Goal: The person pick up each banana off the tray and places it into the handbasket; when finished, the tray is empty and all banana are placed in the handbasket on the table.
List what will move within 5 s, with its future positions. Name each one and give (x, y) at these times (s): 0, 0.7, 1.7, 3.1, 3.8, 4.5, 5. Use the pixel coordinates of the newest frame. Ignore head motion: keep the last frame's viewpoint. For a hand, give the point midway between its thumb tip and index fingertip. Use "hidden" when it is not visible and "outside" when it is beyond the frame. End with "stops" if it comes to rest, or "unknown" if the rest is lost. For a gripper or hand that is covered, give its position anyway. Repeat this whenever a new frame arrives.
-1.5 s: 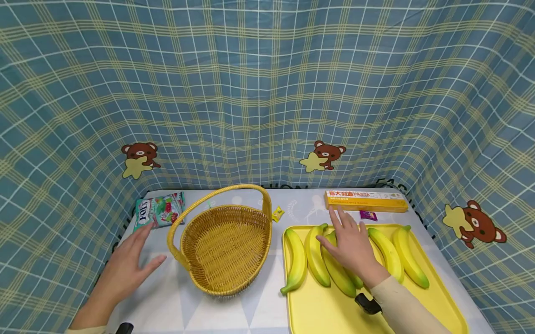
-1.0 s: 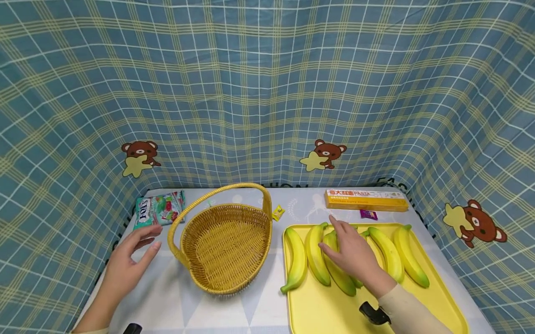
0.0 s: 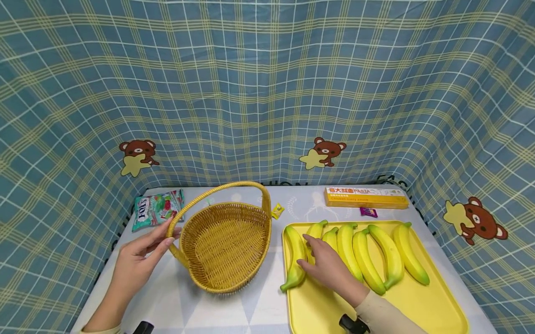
yellow banana: (297, 256) (296, 257) (298, 250) (216, 249) (217, 252) stops
right hand: (298, 249) (292, 250) (292, 242) (205, 240) (207, 242) (246, 237) (304, 235)

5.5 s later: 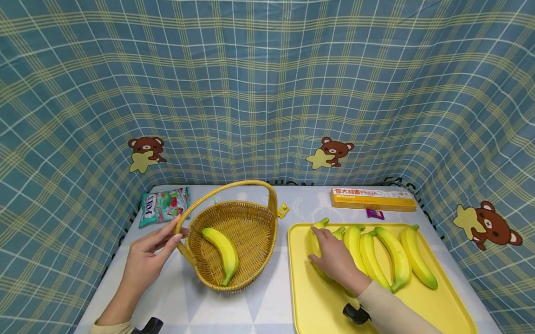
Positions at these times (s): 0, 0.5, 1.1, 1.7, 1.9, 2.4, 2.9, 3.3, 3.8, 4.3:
yellow banana: (316, 249) (312, 247) (307, 247) (261, 239) (245, 234) (236, 238) (237, 240) (236, 243) stops
right hand: (309, 243) (307, 247) (301, 247) (256, 238) (242, 232) (231, 238) (231, 240) (229, 244) (229, 242) (245, 237)

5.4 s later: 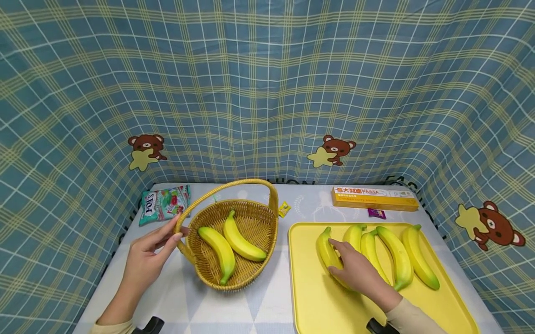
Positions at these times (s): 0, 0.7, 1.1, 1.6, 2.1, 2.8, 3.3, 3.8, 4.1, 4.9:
yellow banana: (330, 259) (315, 254) (272, 243) (246, 230) (240, 231) (208, 250) stops
right hand: (327, 255) (307, 250) (267, 237) (237, 222) (233, 228) (202, 246) (199, 258) (201, 253) (210, 247) (325, 233)

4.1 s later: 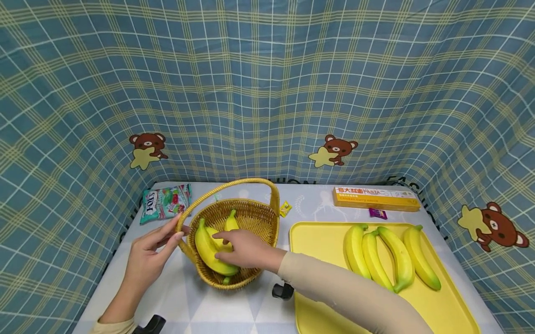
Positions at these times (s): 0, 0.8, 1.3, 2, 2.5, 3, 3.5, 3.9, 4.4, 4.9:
yellow banana: (355, 254) (355, 254) (339, 249) (323, 246) (276, 238) (240, 238) (226, 242) (227, 243) stops
right hand: (211, 247) (326, 233) (340, 248) (321, 244) (275, 236) (236, 233) (220, 240) (223, 238) (232, 235) (276, 236)

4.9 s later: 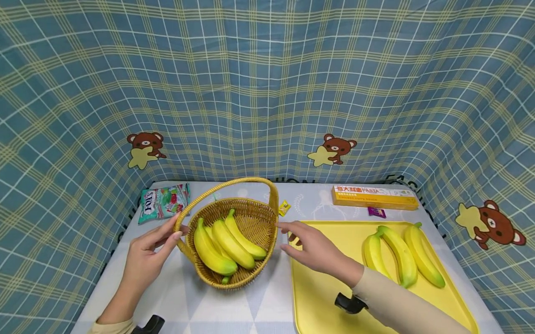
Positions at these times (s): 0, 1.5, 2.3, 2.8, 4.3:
yellow banana: (374, 259) (363, 260) (270, 244) (240, 230) (240, 237)
right hand: (275, 236) (354, 245) (262, 227) (231, 215) (234, 225)

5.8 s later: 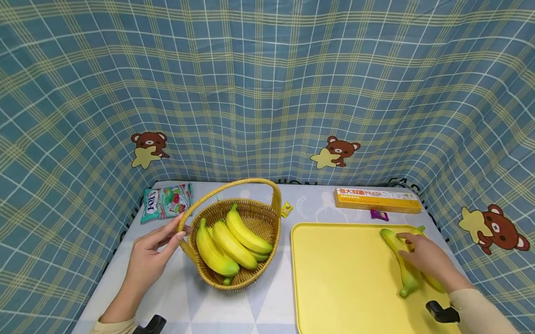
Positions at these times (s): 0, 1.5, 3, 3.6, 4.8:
yellow banana: (405, 259) (345, 265) (256, 231) (255, 226) (253, 221)
right hand: (395, 244) (347, 262) (245, 214) (248, 218) (253, 224)

